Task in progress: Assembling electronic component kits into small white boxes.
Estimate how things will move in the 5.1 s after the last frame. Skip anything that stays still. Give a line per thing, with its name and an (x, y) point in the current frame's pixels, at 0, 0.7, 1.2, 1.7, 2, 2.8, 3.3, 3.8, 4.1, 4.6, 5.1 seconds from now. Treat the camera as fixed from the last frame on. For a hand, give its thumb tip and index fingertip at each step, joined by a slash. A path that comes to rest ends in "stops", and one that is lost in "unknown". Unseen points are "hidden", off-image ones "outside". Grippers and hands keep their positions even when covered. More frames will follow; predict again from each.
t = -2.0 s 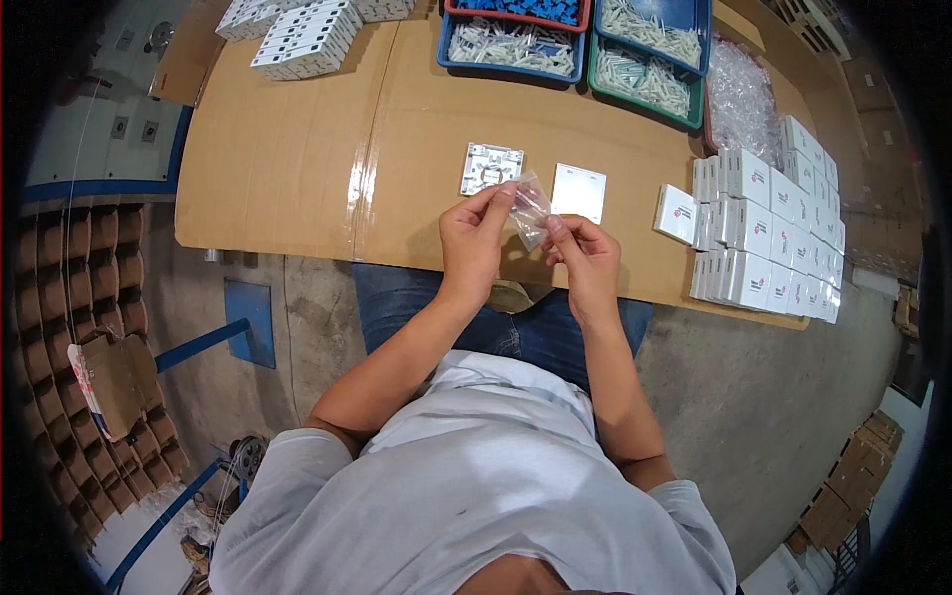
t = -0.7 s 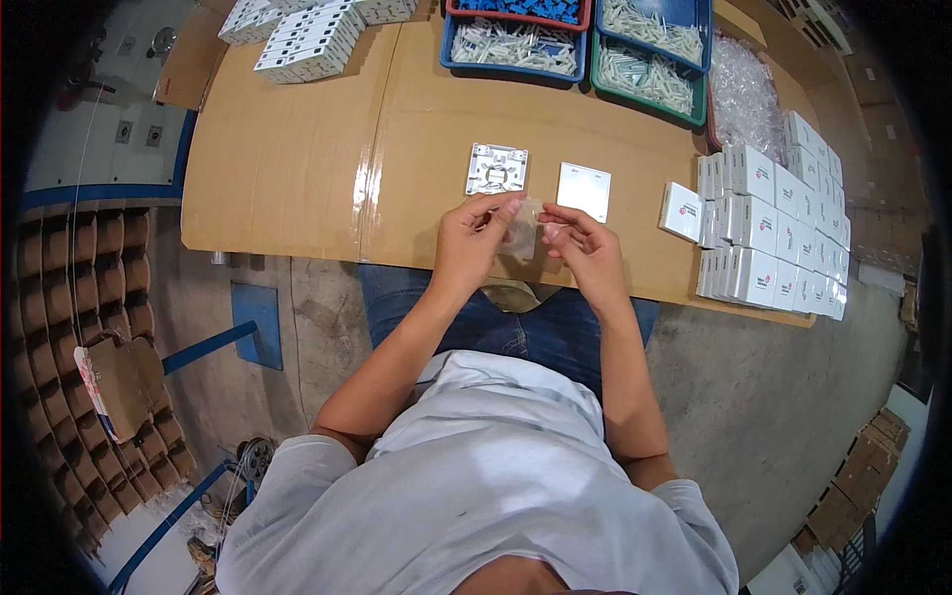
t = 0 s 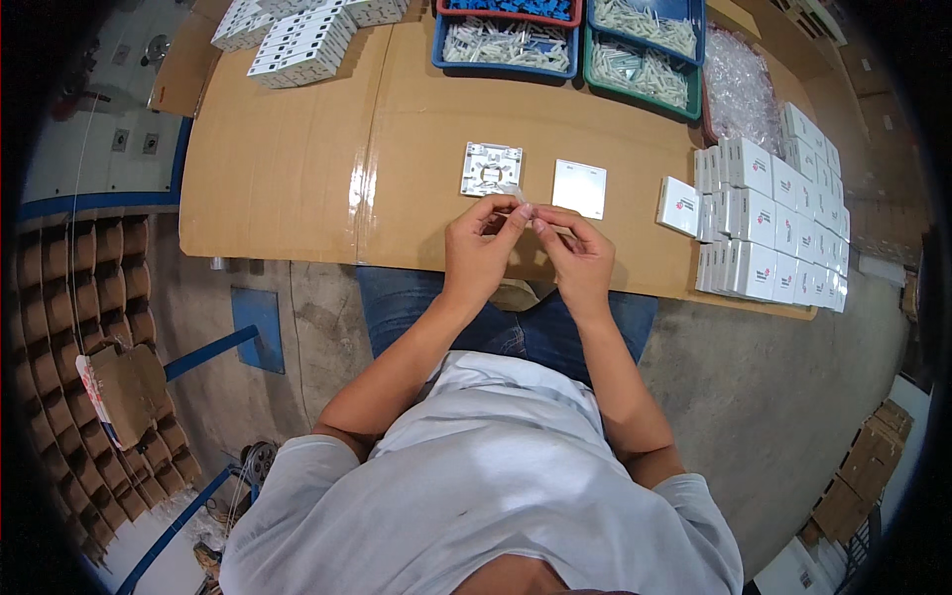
small clear plastic bag: (524, 228) (530, 234) (526, 238) (519, 242) (522, 247) (509, 248) (507, 241) (509, 244) (508, 242) (500, 240) (503, 225)
thin white plastic stick: hidden hidden hidden hidden hidden hidden hidden hidden (695, 35) (696, 54) (570, 173)
left hand: (526, 209)/(526, 208) (527, 224)/(516, 223) (537, 244)/(527, 201) (533, 266)/(528, 221) (538, 269)/(533, 227) (522, 262)/(525, 231) (515, 251)/(517, 221) (518, 255)/(517, 223) (519, 253)/(516, 222) (514, 246)/(506, 216) (520, 235)/(506, 200)
right hand: (539, 223)/(538, 212) (539, 231)/(535, 222) (540, 239)/(522, 229) (542, 248)/(532, 237) (547, 251)/(532, 234) (574, 208)/(568, 197) (682, 61)/(683, 59) (684, 47)/(689, 46) (695, 34)/(696, 34) (697, 55)/(696, 53) (579, 174)/(582, 166)

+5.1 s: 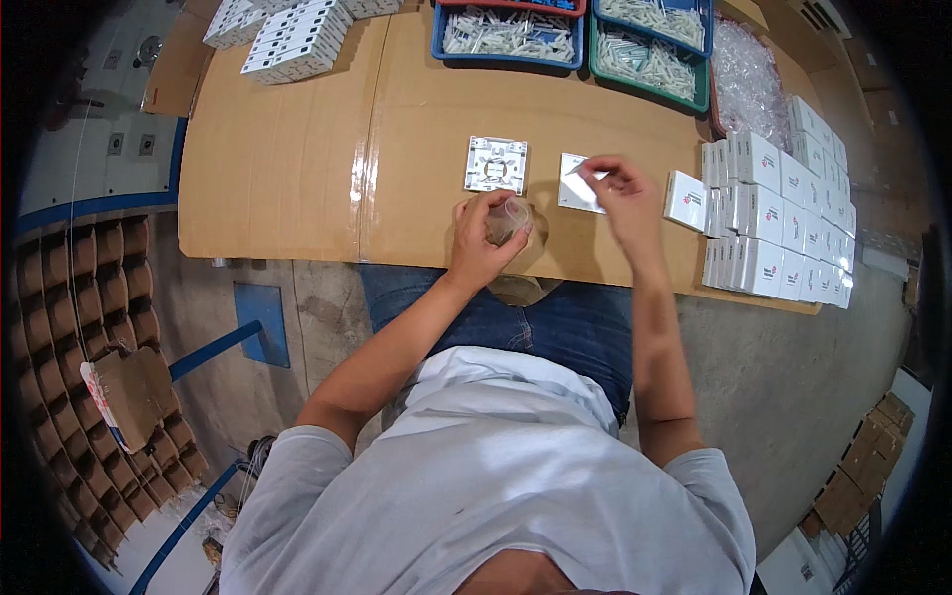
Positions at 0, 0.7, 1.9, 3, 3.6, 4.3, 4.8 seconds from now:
thin white plastic stick: (576, 168) (516, 209) hidden hidden hidden hidden hidden
thin white plastic stick: hidden hidden hidden (650, 56) (656, 105) (574, 159) (585, 165)
left hand: (524, 231)/(510, 196) (524, 231)/(515, 196) (517, 225)/(504, 199) (512, 224)/(501, 198) (511, 225)/(497, 201) (521, 221)/(509, 193) (508, 212)/(507, 192)
right hand: (586, 169)/(588, 161) (526, 216)/(520, 211) (634, 70)/(638, 66) (663, 53)/(658, 54) (677, 116)/(663, 104) (599, 175)/(578, 159) (604, 166)/(586, 149)

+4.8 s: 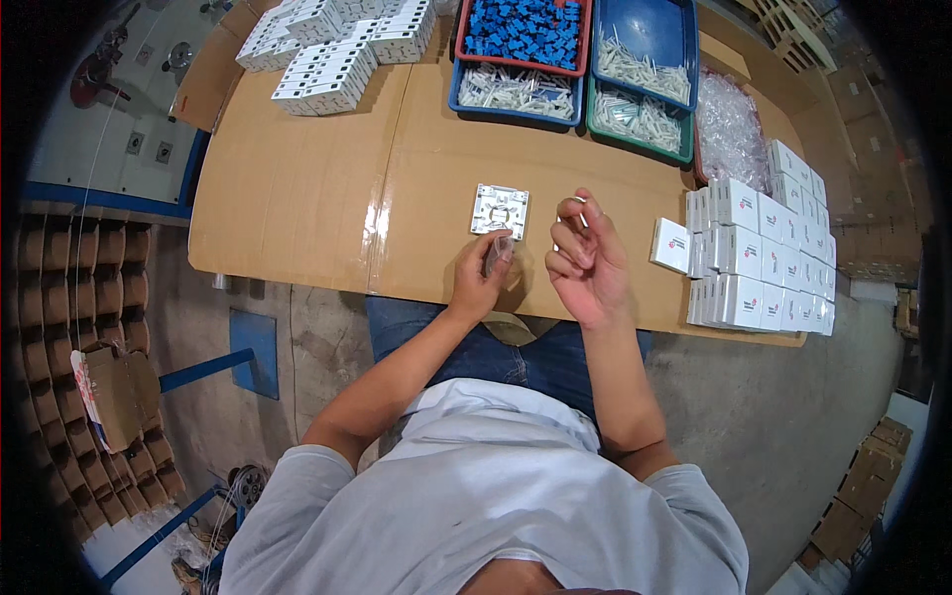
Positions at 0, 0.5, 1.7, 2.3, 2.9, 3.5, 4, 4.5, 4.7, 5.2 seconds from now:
thin white plastic stick: (580, 207) (520, 231) hidden hidden hidden hidden hidden hidden hidden hidden
thin white plastic stick: hidden hidden hidden hidden hidden hidden hidden (558, 100) (563, 110) (540, 200)
left hand: (508, 254)/(508, 236) (488, 235)/(514, 243) (488, 232)/(511, 244) (487, 230)/(511, 238) (478, 224)/(513, 236) stops
right hand: (596, 208)/(581, 193) (525, 226)/(525, 220) (513, 232)/(518, 230) (514, 228)/(516, 228) (529, 213)/(530, 213) (555, 110)/(562, 107) (550, 108)/(558, 112) (555, 106)/(561, 109) (558, 115)/(563, 118) (551, 199)/(547, 199)

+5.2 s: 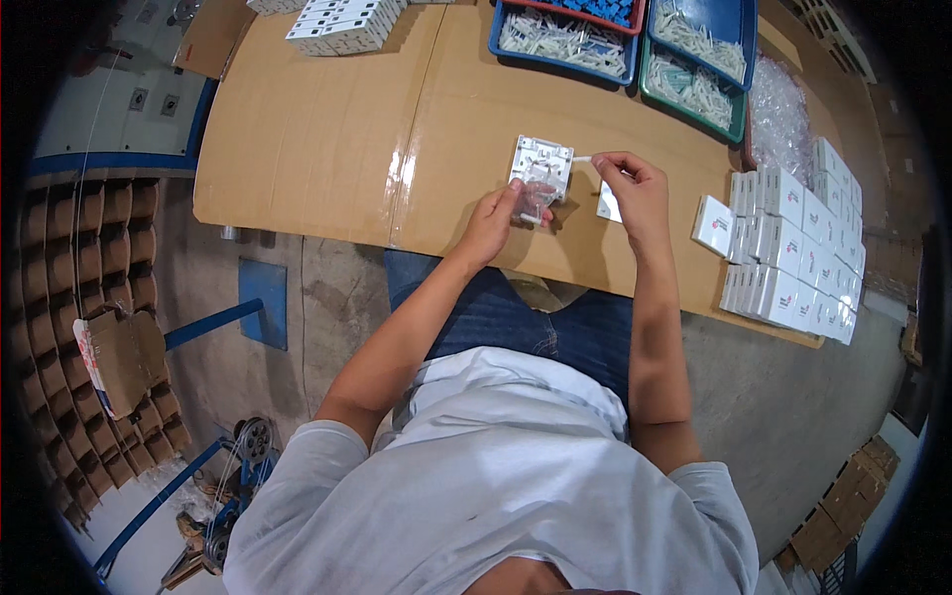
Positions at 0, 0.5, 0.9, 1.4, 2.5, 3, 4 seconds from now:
thin white plastic stick: (585, 159) (567, 174) (565, 177) (554, 185) hidden hidden hidden
left hand: (514, 179)/(548, 192) (517, 180)/(547, 192) (521, 184)/(546, 194) (521, 184)/(544, 191) (514, 180)/(544, 188) (530, 192)/(544, 199) (521, 184)/(547, 192)
right hand: (597, 160)/(592, 159) (580, 175)/(577, 174) (572, 178)/(571, 175) (564, 184)/(565, 179) (561, 188)/(555, 175) (563, 188)/(554, 174) (568, 182)/(564, 170)

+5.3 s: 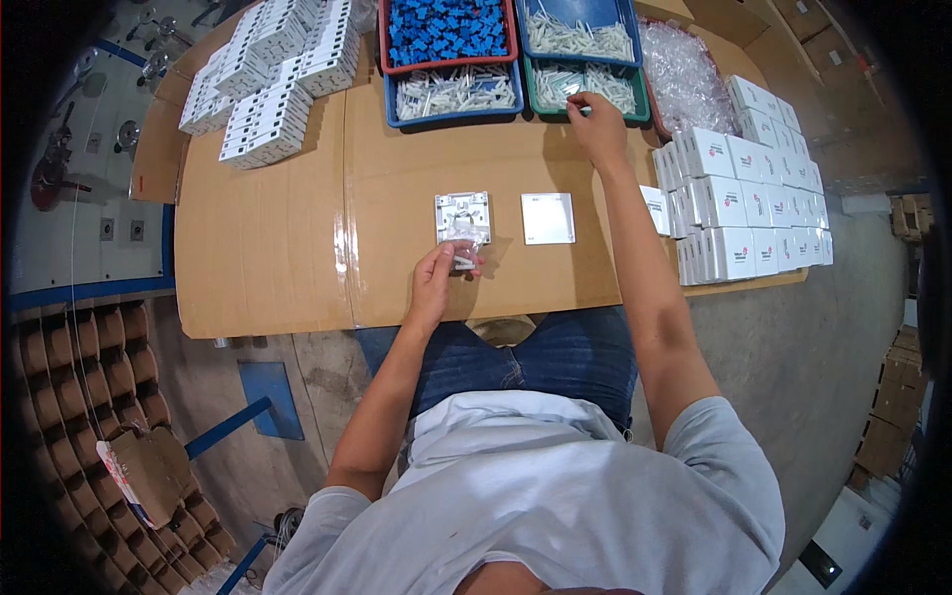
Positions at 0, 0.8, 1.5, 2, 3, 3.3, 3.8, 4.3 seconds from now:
thin white plastic stick: hidden hidden (587, 98) (581, 123) (492, 223) (491, 226) (489, 234) hidden
left hand: (447, 245)/(471, 245) (447, 246)/(469, 249) (450, 246)/(472, 247) (452, 243)/(472, 243) (467, 245)/(479, 241) stops
right hand: (571, 106)/(571, 101) (573, 93)/(572, 91) (589, 97)/(593, 99) (584, 130)/(587, 132) (499, 218)/(501, 214) (498, 222)/(498, 217) (496, 230)/(495, 220) (486, 240)/(483, 235)

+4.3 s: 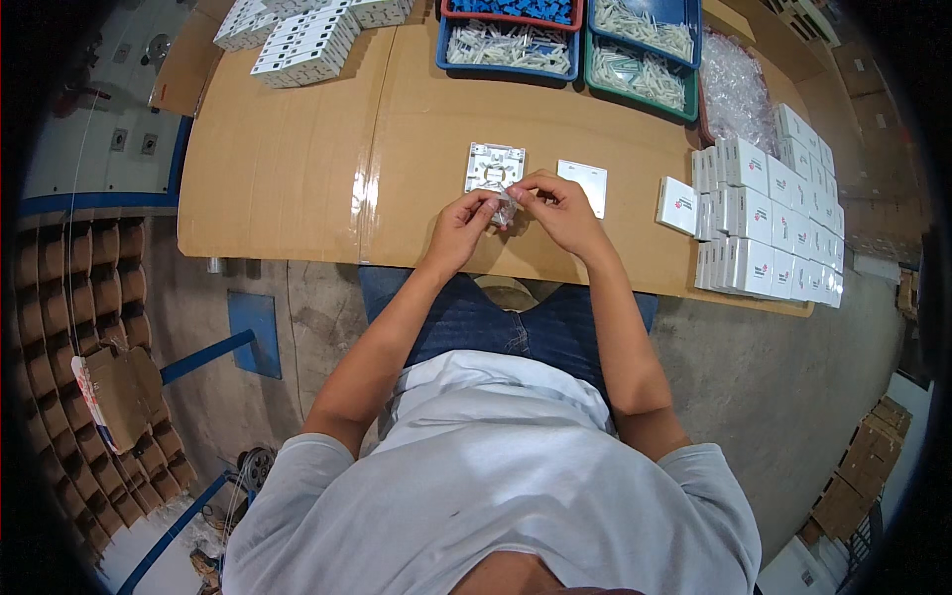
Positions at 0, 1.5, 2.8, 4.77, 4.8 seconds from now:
small clear plastic bag: (503, 210) (511, 188) (506, 191) (505, 201) (503, 201)
left hand: (494, 202)/(505, 203) (505, 218)/(505, 204) (500, 216)/(502, 196) (494, 202)/(503, 201) (494, 202)/(502, 201)

